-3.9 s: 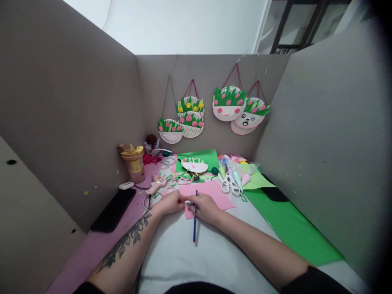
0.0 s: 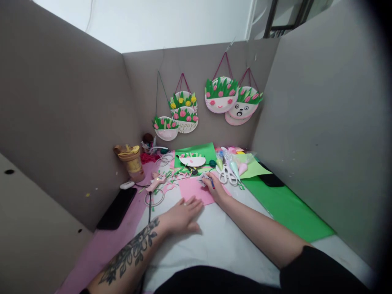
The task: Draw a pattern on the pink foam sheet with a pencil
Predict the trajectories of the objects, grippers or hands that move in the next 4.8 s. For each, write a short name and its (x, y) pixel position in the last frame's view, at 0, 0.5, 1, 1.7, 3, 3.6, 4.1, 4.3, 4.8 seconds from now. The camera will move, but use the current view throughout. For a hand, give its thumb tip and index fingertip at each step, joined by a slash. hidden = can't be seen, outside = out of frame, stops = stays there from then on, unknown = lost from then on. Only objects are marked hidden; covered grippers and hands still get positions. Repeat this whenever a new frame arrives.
blue pencil: (212, 183) (212, 183) (211, 185) (208, 184) (205, 196) stops
left hand: (195, 220)/(199, 202) (185, 204)/(182, 190) (181, 196)/(180, 189) (187, 204)/(188, 201) (188, 209)/(188, 200) stops
right hand: (203, 178)/(205, 180) (201, 179)/(204, 181) (200, 179)/(204, 182) (201, 180)/(204, 180) (191, 205)/(193, 204) stops

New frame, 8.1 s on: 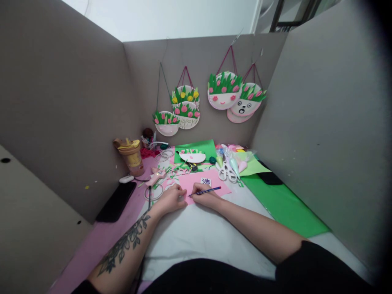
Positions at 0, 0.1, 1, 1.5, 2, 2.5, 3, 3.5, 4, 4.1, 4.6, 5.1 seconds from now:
blue pencil: (205, 191) (205, 191) (207, 188) (210, 191) (208, 192) (201, 206) (201, 206) (200, 207) (201, 209) (201, 210) (200, 212) (199, 214)
white eraser with printed sleeve: (206, 182) (206, 182) (206, 182) (203, 180) (203, 182) (194, 194) (193, 194) (193, 194) (193, 195) (193, 197) (192, 198) (191, 199)
left hand: (186, 204)/(188, 194) (186, 204)/(188, 194) (186, 205)/(188, 194) (185, 198)/(188, 194) stops
right hand: (193, 196)/(195, 196) (193, 196)/(195, 196) (194, 198)/(197, 196) (202, 184)/(200, 182) (206, 188)/(205, 185) (198, 199)/(193, 196) (199, 199)/(194, 198) (198, 199)/(194, 200) (198, 200)/(194, 201) (198, 200)/(194, 201) (197, 202)/(195, 202) (197, 203)/(194, 204)

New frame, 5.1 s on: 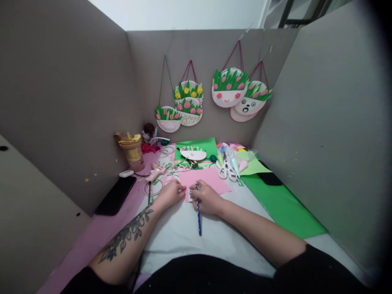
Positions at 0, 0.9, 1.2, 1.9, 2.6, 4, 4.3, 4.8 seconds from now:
blue pencil: (198, 211) (200, 205) (200, 205) (199, 203) (198, 201) (207, 188) stops
white eraser with printed sleeve: (191, 196) (193, 192) (192, 192) (192, 190) (192, 189) (203, 178) stops
left hand: (185, 193)/(186, 193) (185, 193)/(186, 194) (185, 193)/(186, 194) (185, 193)/(185, 194) (184, 193)/(185, 195) (185, 193)/(187, 189) (194, 212)/(200, 194) (186, 198)/(183, 183)
right hand: (196, 200)/(193, 201) (197, 196)/(194, 197) (197, 198)/(195, 198) (197, 195)/(194, 196) (196, 194)/(193, 195) (204, 182)/(201, 178) stops

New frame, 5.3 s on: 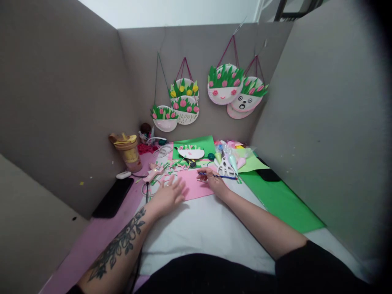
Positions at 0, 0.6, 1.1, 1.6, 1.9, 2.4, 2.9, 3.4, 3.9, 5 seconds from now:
blue pencil: (219, 176) (207, 189) (207, 191) (207, 190) (206, 191) (207, 191) (207, 192) (207, 191) (206, 191) (205, 187)
left hand: (181, 196)/(183, 185) (185, 197)/(188, 195) stops
right hand: (205, 172)/(198, 174) (194, 196)/(195, 195) (194, 197)/(195, 197) (194, 198)/(195, 198) (194, 199)/(195, 199) (194, 199)/(194, 199) (194, 199)/(194, 199) (194, 199)/(194, 199) (194, 197)/(195, 198) (193, 192)/(195, 192)

